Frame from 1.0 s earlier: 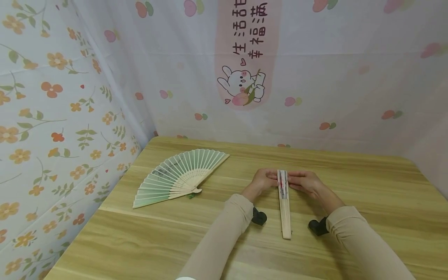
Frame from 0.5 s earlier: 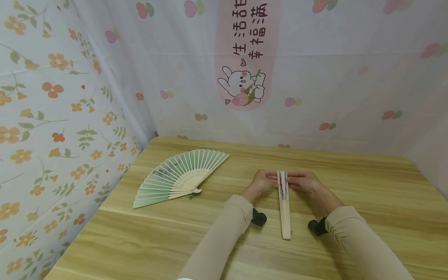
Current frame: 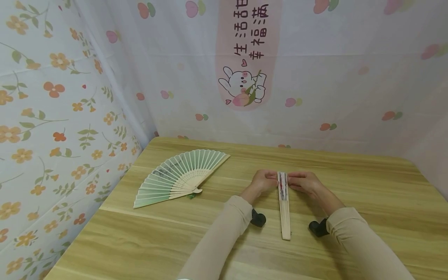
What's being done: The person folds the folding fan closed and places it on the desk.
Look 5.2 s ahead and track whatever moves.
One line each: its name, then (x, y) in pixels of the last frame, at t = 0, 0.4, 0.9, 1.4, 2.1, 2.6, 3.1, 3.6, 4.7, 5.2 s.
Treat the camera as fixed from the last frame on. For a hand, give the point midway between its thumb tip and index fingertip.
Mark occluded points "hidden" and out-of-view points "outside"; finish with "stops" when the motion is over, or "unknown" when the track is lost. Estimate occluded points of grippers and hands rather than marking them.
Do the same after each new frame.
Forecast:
left hand: (281, 179) (280, 179) (273, 174) (259, 171) (214, 172) (178, 175) (149, 186) (137, 193) (137, 199) (137, 202)
right hand: (291, 177) (292, 178) (290, 178) (280, 181) (264, 178) (246, 169) (242, 162) (235, 158) (231, 158) (230, 159)

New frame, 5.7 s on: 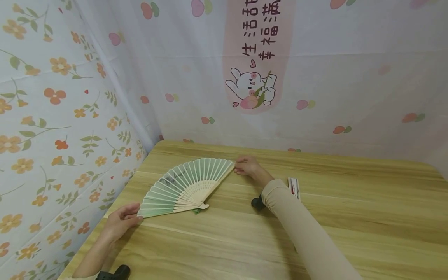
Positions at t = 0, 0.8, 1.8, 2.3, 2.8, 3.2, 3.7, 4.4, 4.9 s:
left hand: (142, 212) (140, 216) (139, 219) stops

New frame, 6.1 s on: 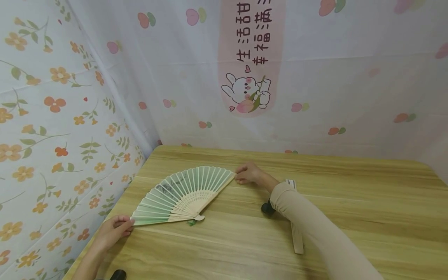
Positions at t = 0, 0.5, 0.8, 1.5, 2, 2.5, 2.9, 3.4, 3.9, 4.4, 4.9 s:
green folding fan with bamboo ribs: (185, 194) (184, 196) (184, 197) (185, 197) (185, 196) (187, 196) (190, 195) (195, 190) (206, 183) (220, 174) (235, 165)
left hand: (134, 222) (134, 223) (134, 223) (133, 223) (133, 222) (136, 220) (138, 219) (140, 212) (149, 202) (159, 191) (171, 178)
right hand: (238, 176) (237, 176) (237, 176) (238, 176) (240, 175) (242, 174) (246, 174) (252, 173) (267, 171) (285, 170) (307, 166)

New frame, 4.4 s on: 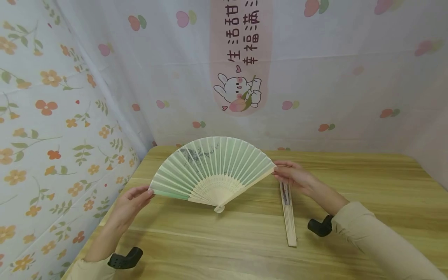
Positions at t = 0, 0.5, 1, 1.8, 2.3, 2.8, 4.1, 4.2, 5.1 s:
green folding fan with bamboo ribs: (214, 173) (228, 163) (237, 155) (245, 155) (247, 154) (248, 157) (248, 162) (248, 162) (247, 166)
left hand: (154, 190) (165, 177) (169, 171) (176, 170) (179, 168) (181, 167) (186, 166) (186, 165) (190, 162)
right hand: (277, 167) (297, 162) (310, 160) (321, 163) (324, 164) (323, 162) (318, 162) (318, 161) (312, 160)

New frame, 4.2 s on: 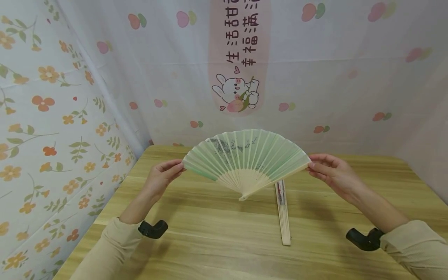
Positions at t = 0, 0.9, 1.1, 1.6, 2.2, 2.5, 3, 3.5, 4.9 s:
green folding fan with bamboo ribs: (245, 162) (244, 165) (244, 166) (245, 169) (245, 172) (245, 172) (247, 173) (247, 174) (250, 178)
left hand: (183, 164) (187, 161) (188, 160) (193, 159) (198, 158) (199, 157) (203, 156) (205, 156) (217, 154)
right hand: (313, 162) (308, 160) (306, 160) (303, 160) stops

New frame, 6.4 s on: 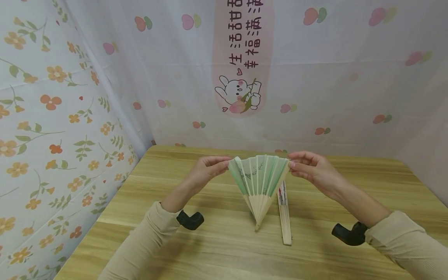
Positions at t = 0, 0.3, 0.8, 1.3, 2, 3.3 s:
left hand: (232, 162) (234, 163) (236, 164) (239, 165) (238, 164) (246, 165)
right hand: (293, 161) (291, 161) (288, 160) (287, 161) (286, 165) (282, 165)

